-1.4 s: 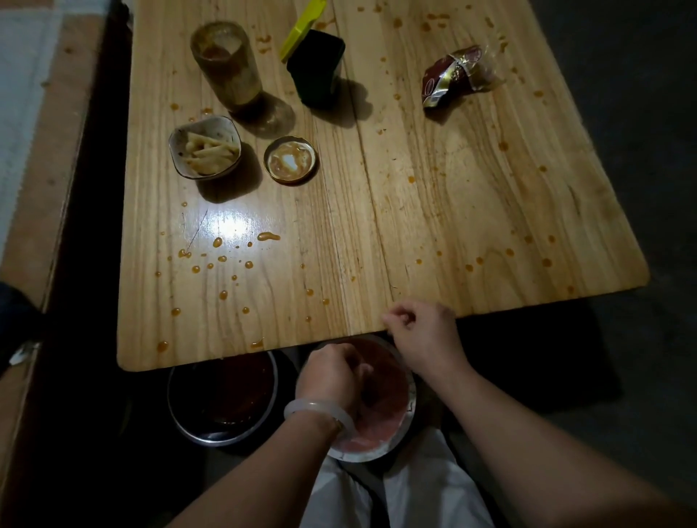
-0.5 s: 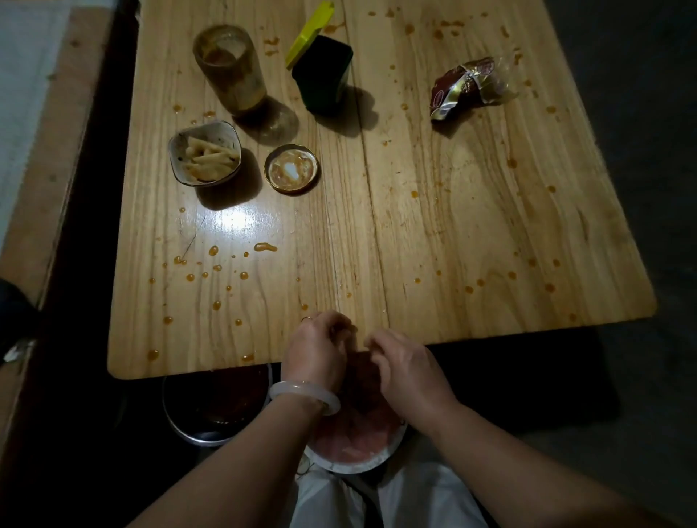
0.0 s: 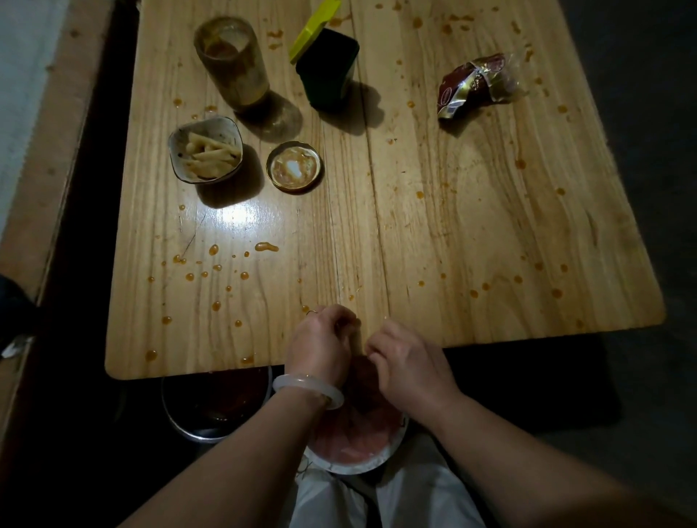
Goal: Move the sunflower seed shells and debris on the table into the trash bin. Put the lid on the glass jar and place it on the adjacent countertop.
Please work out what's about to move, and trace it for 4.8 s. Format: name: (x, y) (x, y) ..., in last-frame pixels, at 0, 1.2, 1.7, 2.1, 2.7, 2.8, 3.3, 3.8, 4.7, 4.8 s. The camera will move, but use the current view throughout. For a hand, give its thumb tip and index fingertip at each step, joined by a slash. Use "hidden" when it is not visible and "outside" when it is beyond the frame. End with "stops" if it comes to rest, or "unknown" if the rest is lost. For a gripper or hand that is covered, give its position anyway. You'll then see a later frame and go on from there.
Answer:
red and gold snack wrapper: (476, 84) (479, 70) (445, 115) (442, 153) (372, 281) (364, 313) (347, 405) (340, 416) hidden hidden
left hand: (347, 321)/(355, 316) (429, 164)/(426, 146) (436, 160)/(421, 108) (417, 167)/(411, 146) (343, 285)/(348, 269) (338, 313)/(341, 298) (329, 404)/(332, 367) (321, 387)/(327, 373) (317, 246)/(303, 205) (318, 234)/(300, 193)
right hand: (373, 349)/(371, 354) (483, 113)/(488, 34) (458, 142)/(450, 129) (463, 169)/(453, 158) (387, 279)/(392, 275) (377, 309)/(380, 303) (366, 403)/(364, 393) (359, 395)/(362, 401) (338, 229)/(335, 182) (334, 213)/(333, 164)

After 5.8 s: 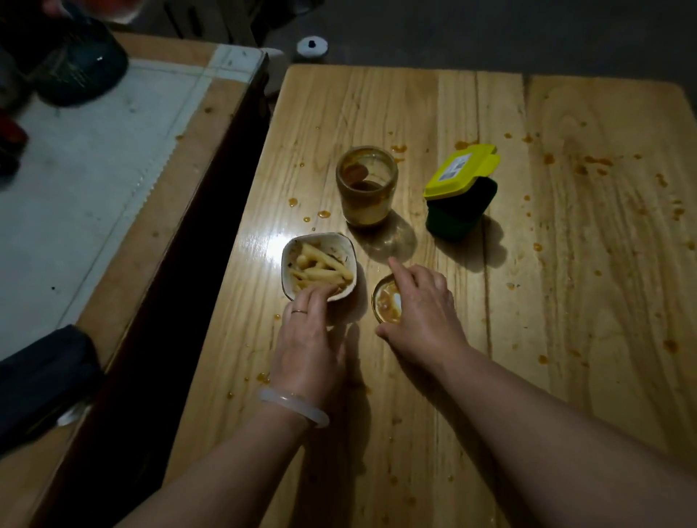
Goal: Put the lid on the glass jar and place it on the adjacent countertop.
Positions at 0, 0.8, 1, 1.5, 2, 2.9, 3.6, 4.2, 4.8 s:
glass jar: (366, 187) (368, 187) (365, 186) (410, 250) (414, 284) (399, 295) (397, 291) (397, 286) (396, 285)
gold metal jar lid: (392, 300) (419, 292) (436, 295) (491, 263) (429, 251) (409, 282) (406, 276) stops
left hand: (348, 328)/(334, 284) (384, 213)/(329, 151) (383, 211)/(344, 152) (433, 285)/(388, 207) (433, 313)/(387, 247) (422, 316)/(395, 252) (412, 308)/(396, 260) (413, 301)/(396, 253) (418, 296)/(401, 254)
right hand: (374, 321)/(394, 248) (392, 305)/(431, 250) (405, 310)/(450, 257) (458, 269)/(522, 239) (405, 271)/(447, 223) (401, 313)/(369, 243) (392, 308)/(374, 260) (378, 290)/(377, 238) (377, 284)/(382, 242)

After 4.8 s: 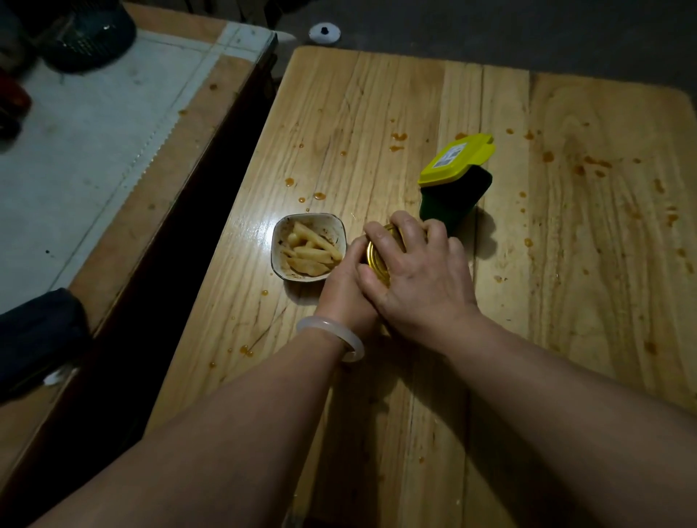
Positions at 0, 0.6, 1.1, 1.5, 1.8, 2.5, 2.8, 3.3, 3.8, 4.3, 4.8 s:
glass jar: (383, 268) (383, 273) (384, 269) (336, 251) (210, 219) (78, 247) (74, 251) (71, 247) (53, 232) (32, 212) (32, 212)
gold metal jar lid: (392, 255) (392, 261) (393, 256) (335, 234) (198, 199) (58, 234) (54, 238) (51, 234) (31, 218) (8, 198) (8, 198)
left hand: (403, 279)/(390, 236) (401, 289)/(387, 239) (405, 294)/(392, 237) (362, 289)/(330, 220) (231, 249)/(182, 187) (64, 270)/(49, 233) (43, 282)/(36, 250) (48, 277)/(37, 243) (53, 272)/(21, 243) (64, 260)/(42, 228) (213, 256)/(207, 225)
right hand: (362, 262)/(372, 223) (362, 273)/(370, 234) (362, 277)/(389, 215) (294, 270)/(325, 182) (154, 245)/(199, 131) (16, 266)/(69, 216) (11, 272)/(62, 221) (16, 269)/(62, 214) (44, 255)/(49, 195) (83, 240)/(74, 212) (175, 199)/(181, 215)

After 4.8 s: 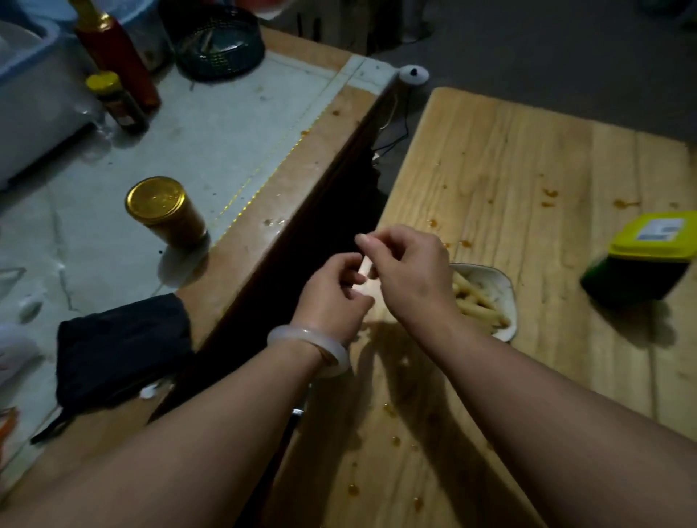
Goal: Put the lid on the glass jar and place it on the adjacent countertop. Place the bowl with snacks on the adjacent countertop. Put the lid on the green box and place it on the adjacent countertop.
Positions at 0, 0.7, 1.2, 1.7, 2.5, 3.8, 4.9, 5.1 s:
small square bowl of snacks: (476, 304) (470, 303) (433, 271) (261, 251) (202, 271) (184, 259) stops
left hand: (368, 296)/(363, 260) (430, 329)/(446, 326) (405, 294)/(408, 296) (235, 287)/(240, 276) (178, 287)/(184, 297) (295, 264)/(284, 246) outside/(636, 205) (694, 270)/(634, 223)
right hand: (361, 233)/(360, 250) (501, 326)/(496, 317) (468, 294)/(460, 289) (293, 261)/(285, 262) (228, 288)/(211, 282) (303, 263)/(309, 247) outside/(690, 218) outside/(684, 239)

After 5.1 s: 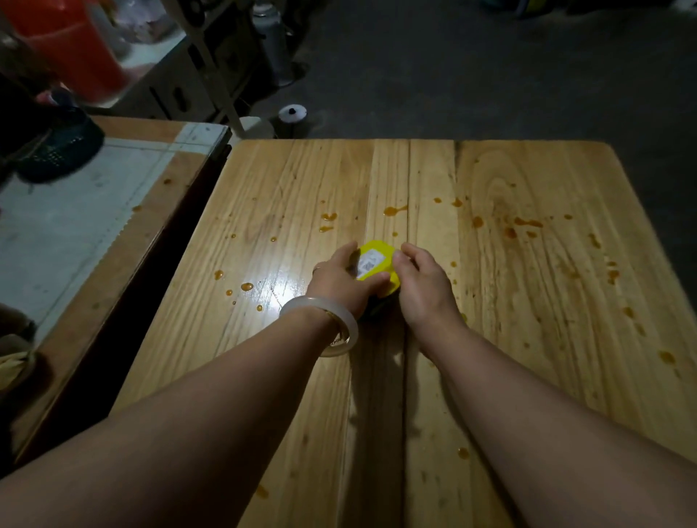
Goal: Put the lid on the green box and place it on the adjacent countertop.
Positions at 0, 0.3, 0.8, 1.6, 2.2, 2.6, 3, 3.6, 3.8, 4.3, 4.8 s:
green box with yellow hinged lid: (376, 277) (349, 303) (304, 338) (299, 342) (303, 340) (308, 336) (302, 336) (172, 347) (104, 348) (64, 332) (63, 314)
left hand: (389, 273)/(355, 238) (358, 320)/(339, 259) (289, 385)/(294, 292) (289, 364)/(300, 309) (292, 358)/(299, 310) (296, 352)/(298, 301) (289, 369)/(282, 300) (135, 390)/(128, 315) (54, 392)/(55, 321) outside outside
right hand: (396, 249)/(401, 241) (371, 286)/(377, 273) (311, 341)/(330, 306) (285, 360)/(288, 304) (295, 357)/(286, 310) (292, 360)/(289, 308) (285, 376)/(279, 302) (150, 389)/(143, 300) (87, 388)/(73, 313) (32, 361)/(43, 308) (34, 346)/(53, 294)

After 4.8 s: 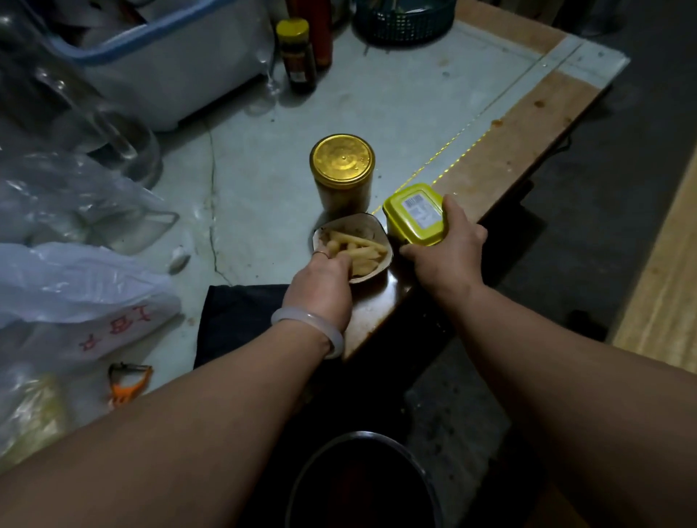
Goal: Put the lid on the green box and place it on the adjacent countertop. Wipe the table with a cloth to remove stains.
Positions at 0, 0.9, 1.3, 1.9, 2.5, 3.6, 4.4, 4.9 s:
green box with yellow hinged lid: (417, 219) (407, 202) stops
dark cloth: (246, 323) (246, 323) (246, 323) (270, 331) (328, 281) outside outside outside
left hand: (337, 278)/(347, 269) (334, 282)/(340, 262) (296, 293)/(306, 270) (289, 378)/(304, 308) (343, 306)/(328, 268) unknown
right hand: (409, 249)/(448, 195) (412, 273)/(420, 212) (387, 300)/(378, 267) (298, 356)/(306, 356) (388, 327)/(369, 292) unknown

